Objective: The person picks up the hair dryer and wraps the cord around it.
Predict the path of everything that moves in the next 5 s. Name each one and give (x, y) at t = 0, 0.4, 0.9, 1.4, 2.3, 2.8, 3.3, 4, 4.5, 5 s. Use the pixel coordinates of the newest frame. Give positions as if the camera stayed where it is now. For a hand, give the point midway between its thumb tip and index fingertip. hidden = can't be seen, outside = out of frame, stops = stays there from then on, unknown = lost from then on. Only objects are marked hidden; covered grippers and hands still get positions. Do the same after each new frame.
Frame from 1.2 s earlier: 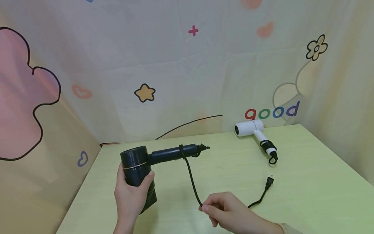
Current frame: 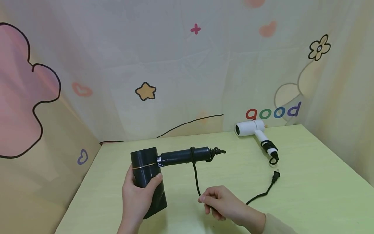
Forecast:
black hair dryer with cord: (156, 167) (161, 168) (163, 170) (165, 172) (171, 181) (174, 183) (175, 184) (172, 181) (169, 178) (166, 175)
left hand: (155, 162) (159, 163) (160, 165) (161, 166) (167, 172) (169, 174) (170, 174) (168, 171) (165, 169) (161, 168)
right hand: (201, 196) (204, 187) (208, 176) (213, 172) (216, 160) (218, 157) (219, 158) (216, 163) (213, 166) (210, 173)

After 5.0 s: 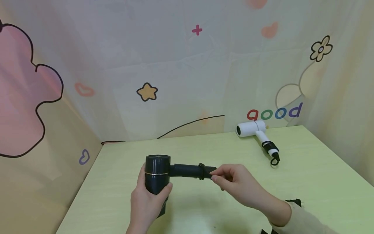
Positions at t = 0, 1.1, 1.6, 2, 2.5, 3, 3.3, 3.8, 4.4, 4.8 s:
black hair dryer with cord: (167, 175) (156, 166) (153, 164) (155, 166) (159, 166) (165, 167) (166, 168) (169, 169) (175, 176) (177, 181)
left hand: (163, 168) (154, 161) (152, 159) (153, 161) (158, 161) (163, 161) (163, 162) (165, 163) (171, 167) (173, 171)
right hand: (211, 173) (202, 187) (202, 195) (202, 191) (207, 183) (210, 176) (210, 172) (215, 170) (216, 161) (218, 159)

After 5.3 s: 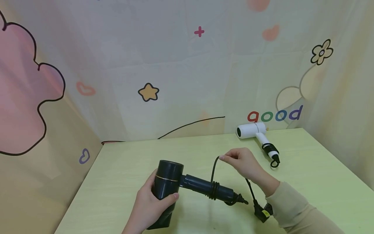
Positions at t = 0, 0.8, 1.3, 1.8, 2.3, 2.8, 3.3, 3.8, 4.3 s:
black hair dryer with cord: (178, 185) (177, 183) (173, 179) (168, 172) (162, 168) (157, 165) (155, 164) (154, 163) (158, 164)
left hand: (174, 174) (172, 173) (169, 169) (163, 164) (158, 162) (154, 159) (152, 158) (153, 158) (156, 158)
right hand: (221, 157) (221, 156) (213, 166) (209, 170) (207, 176) (204, 186) (203, 195) (202, 192) (202, 187)

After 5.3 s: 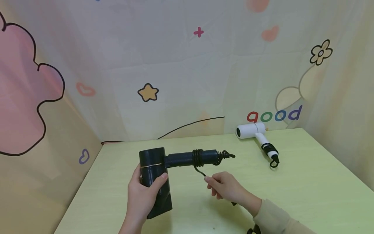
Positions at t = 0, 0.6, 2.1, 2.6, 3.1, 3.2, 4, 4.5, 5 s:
black hair dryer with cord: (164, 167) (169, 172) (175, 182) (173, 180) (169, 176) (168, 176) (166, 168) (163, 166) (164, 166)
left hand: (162, 162) (164, 165) (170, 171) (168, 169) (164, 167) (164, 166) (163, 160) stops
right hand: (207, 180) (214, 171) (218, 155) (215, 160) (211, 166) (210, 167) (205, 183) (203, 192) (200, 190)

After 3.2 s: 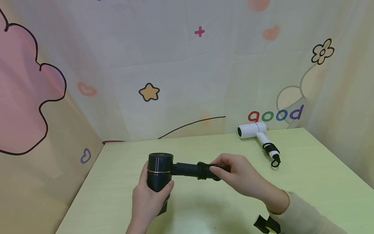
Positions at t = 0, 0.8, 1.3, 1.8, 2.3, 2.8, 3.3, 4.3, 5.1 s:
black hair dryer with cord: (169, 175) (168, 167) (164, 165) (165, 165) (168, 167) (172, 170) (176, 175) (181, 182) (182, 177)
left hand: (165, 165) (164, 160) (162, 159) (162, 159) (166, 161) (167, 163) (172, 166) (177, 171) (180, 165)
right hand: (211, 167) (206, 182) (204, 192) (201, 189) (202, 184) (204, 175) (213, 174) (216, 168) (207, 177)

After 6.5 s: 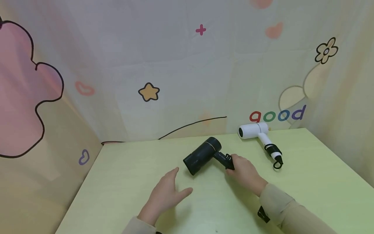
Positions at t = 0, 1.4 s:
black hair dryer with cord: (210, 153) (225, 137)
right hand: (228, 161) (232, 149)

